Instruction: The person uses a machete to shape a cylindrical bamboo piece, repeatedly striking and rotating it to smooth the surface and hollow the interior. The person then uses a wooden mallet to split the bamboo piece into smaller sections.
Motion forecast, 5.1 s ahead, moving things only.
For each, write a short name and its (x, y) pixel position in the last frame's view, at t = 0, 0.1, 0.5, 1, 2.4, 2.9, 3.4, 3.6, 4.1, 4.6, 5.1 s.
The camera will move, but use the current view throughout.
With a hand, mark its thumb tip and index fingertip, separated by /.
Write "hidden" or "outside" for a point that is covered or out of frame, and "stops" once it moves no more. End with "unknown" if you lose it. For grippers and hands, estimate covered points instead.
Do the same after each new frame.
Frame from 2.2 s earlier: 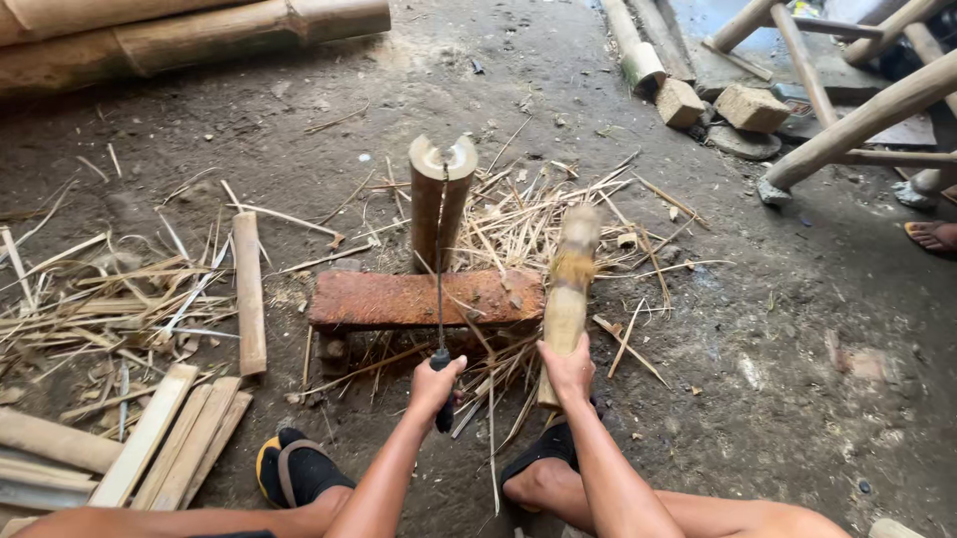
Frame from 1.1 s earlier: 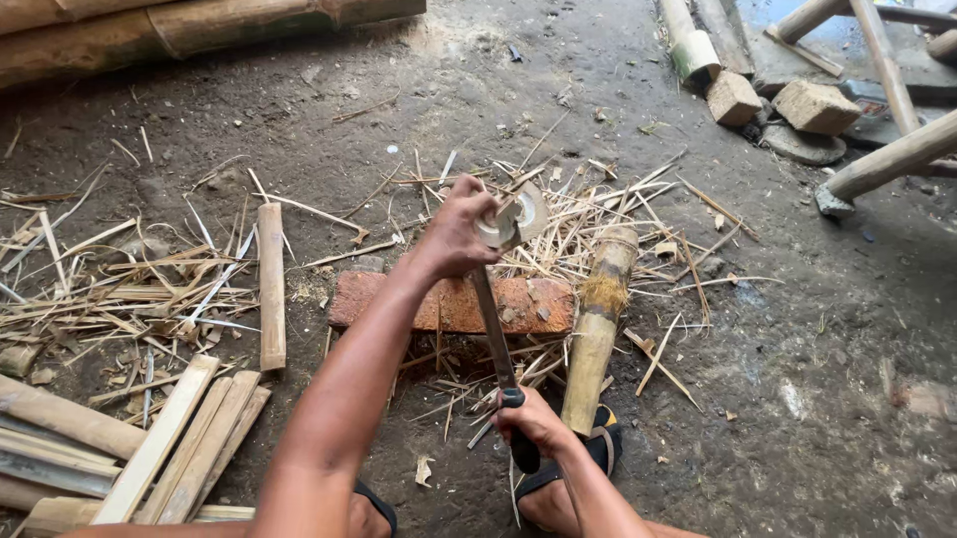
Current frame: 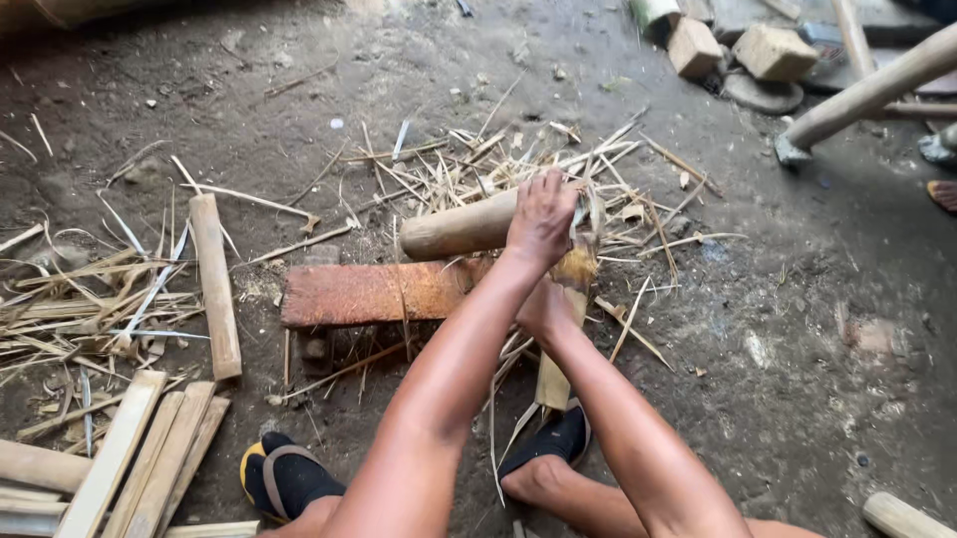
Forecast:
machete with black handle: (487, 275) (488, 270) (468, 218) (498, 290) (351, 364) (321, 363) (321, 360) (327, 361) (334, 344) (355, 319) (398, 302)
short bamboo section: (486, 224) (493, 233) (471, 246) (349, 260) (385, 370) (394, 368) (395, 370) (397, 370) (398, 363) (416, 344) (434, 346)
left hand: (556, 230)/(569, 206) (556, 224)/(575, 198) (551, 256)/(549, 238) (354, 238)/(322, 201) (400, 403)/(385, 379) (402, 406)/(385, 382) (402, 408)/(384, 385) (403, 407)/(384, 385) (406, 407)/(387, 387) (415, 398)/(398, 381) (421, 418)/(381, 364)
right hand: (512, 301)/(530, 290) (509, 299)/(529, 282) (517, 316)/(536, 288) (494, 345)/(505, 335) (401, 502)/(413, 458) (379, 490)/(385, 437) (380, 489)/(385, 435) (381, 490)/(388, 435) (386, 481)/(402, 444) (411, 450)/(428, 408) (446, 415)/(460, 384)

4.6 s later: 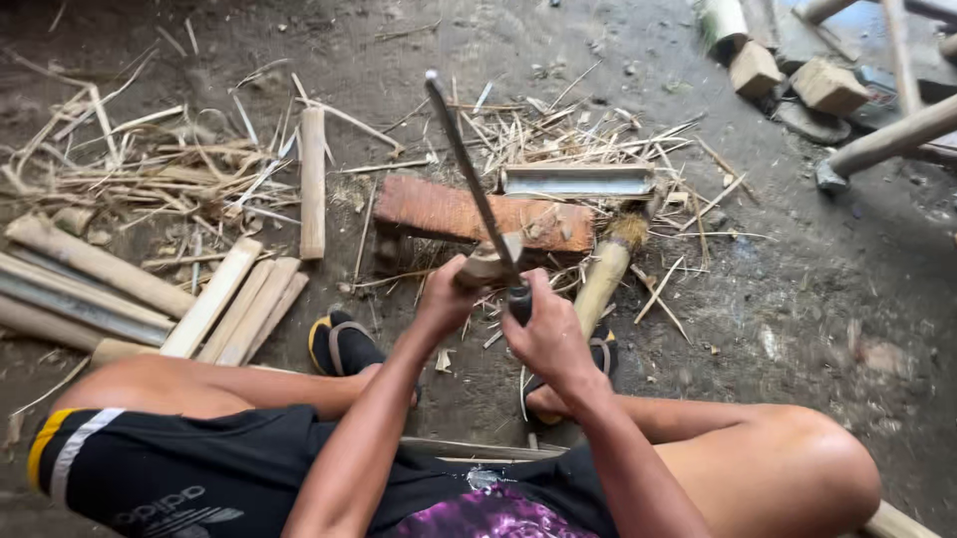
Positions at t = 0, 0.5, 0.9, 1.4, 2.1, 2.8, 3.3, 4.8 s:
machete with black handle: (481, 202) (514, 198) (582, 179) (721, 182) (497, 247) (550, 97) (450, 204) (434, 224)
short bamboo section: (486, 269) (511, 264) (537, 247) (553, 216) (489, 281) (545, 141) (496, 240) (350, 80)
left hand: (493, 296)/(482, 279) (485, 325)/(459, 275) (479, 272)/(471, 255) (487, 269)/(455, 237) (477, 337)/(452, 303) (405, 192)/(406, 176) (556, 268)/(554, 195) (346, 52)/(319, 58)
right hand: (501, 315)/(519, 287) (532, 295)/(545, 276) (573, 318)/(589, 232) (573, 313)/(600, 279) (505, 312)/(526, 286) (529, 228)/(536, 216) (536, 260)/(527, 233) (428, 256)/(438, 262)

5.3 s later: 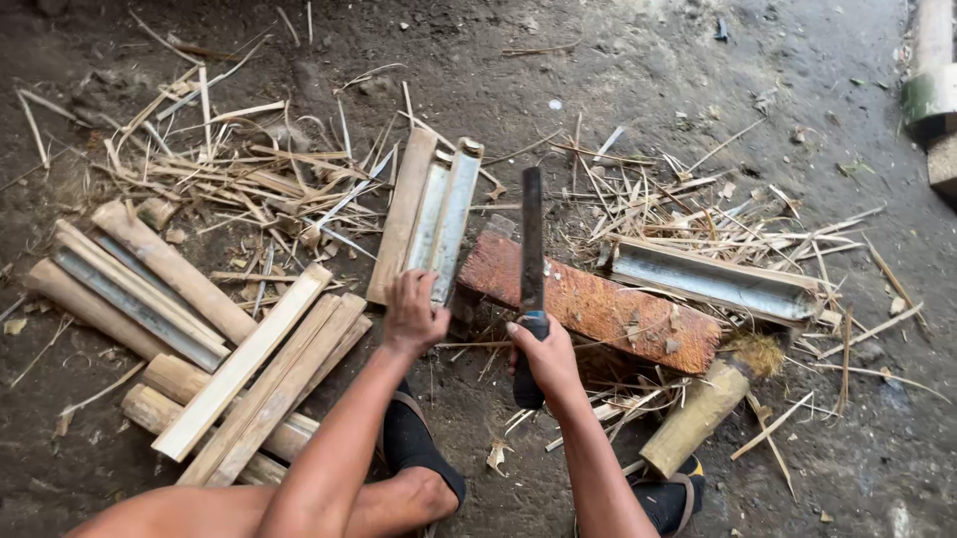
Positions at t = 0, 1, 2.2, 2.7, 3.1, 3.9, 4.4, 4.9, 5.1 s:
machete with black handle: (532, 287) (824, 367) (823, 250) (669, 295) (735, 313) (590, 327) (704, 348) (723, 316) (691, 309)
half-round bamboo piece: (715, 281) (873, 207) (666, 300) (694, 325) (708, 346) (636, 345) (701, 493) (670, 490) (658, 470)
narrow bamboo slat: (428, 221) (412, 235) stops
left hand: (438, 300)/(438, 281) (727, 203)/(747, 185) (573, 233)/(577, 178) (605, 257)/(603, 207) (592, 258)/(585, 206) (542, 245)/(540, 178) (637, 354)/(603, 253) (626, 375)/(605, 329) (622, 363)/(613, 332)
right hand: (513, 326)/(523, 328) (752, 373)/(754, 378) (603, 363)/(627, 356) (571, 347)/(586, 342) (588, 361)/(595, 352) (584, 389)/(591, 381) (649, 397)/(672, 382) (634, 472)/(668, 446) (619, 466)/(653, 435)

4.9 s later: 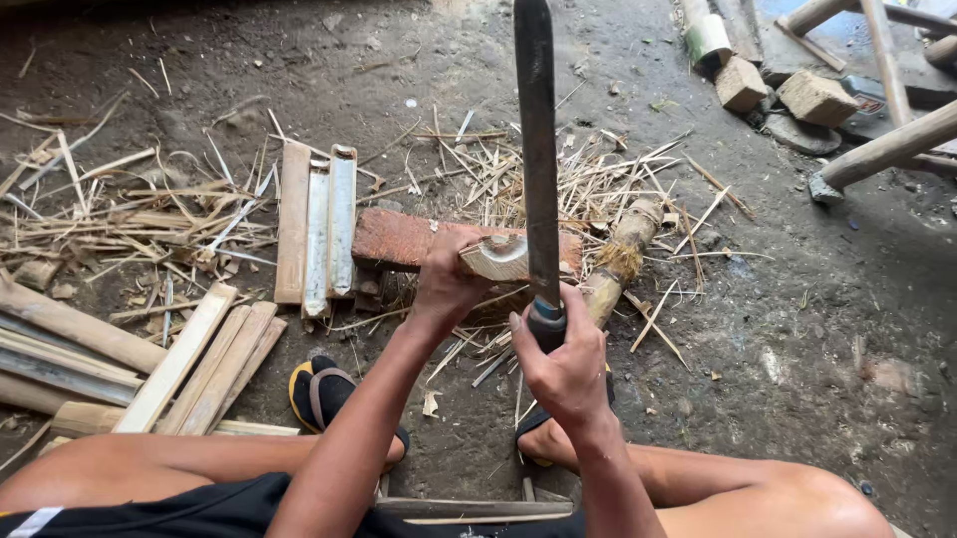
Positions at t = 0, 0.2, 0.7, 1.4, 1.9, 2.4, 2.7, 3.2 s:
machete with black handle: (540, 179) (518, 181) (496, 181) (511, 195) (507, 245) (476, 245) (625, 211) (531, 195)
half-round bamboo piece: (496, 259) (489, 250) (493, 250) (501, 269) (496, 310) (485, 290) (565, 286) (512, 285)
left hand: (509, 271)/(482, 236) (504, 261)/(489, 238) (503, 258)/(484, 242) (489, 281)/(485, 265) (499, 321)/(489, 305) (468, 309)/(453, 271) (500, 311)/(489, 289) (470, 304)/(463, 279)
right hand: (517, 317)/(536, 291) (505, 317)/(524, 287) (496, 310)/(516, 268) (517, 336)/(536, 313) (521, 363)/(539, 337) (509, 340)/(522, 316) (613, 370)/(625, 333) (562, 352)/(579, 332)

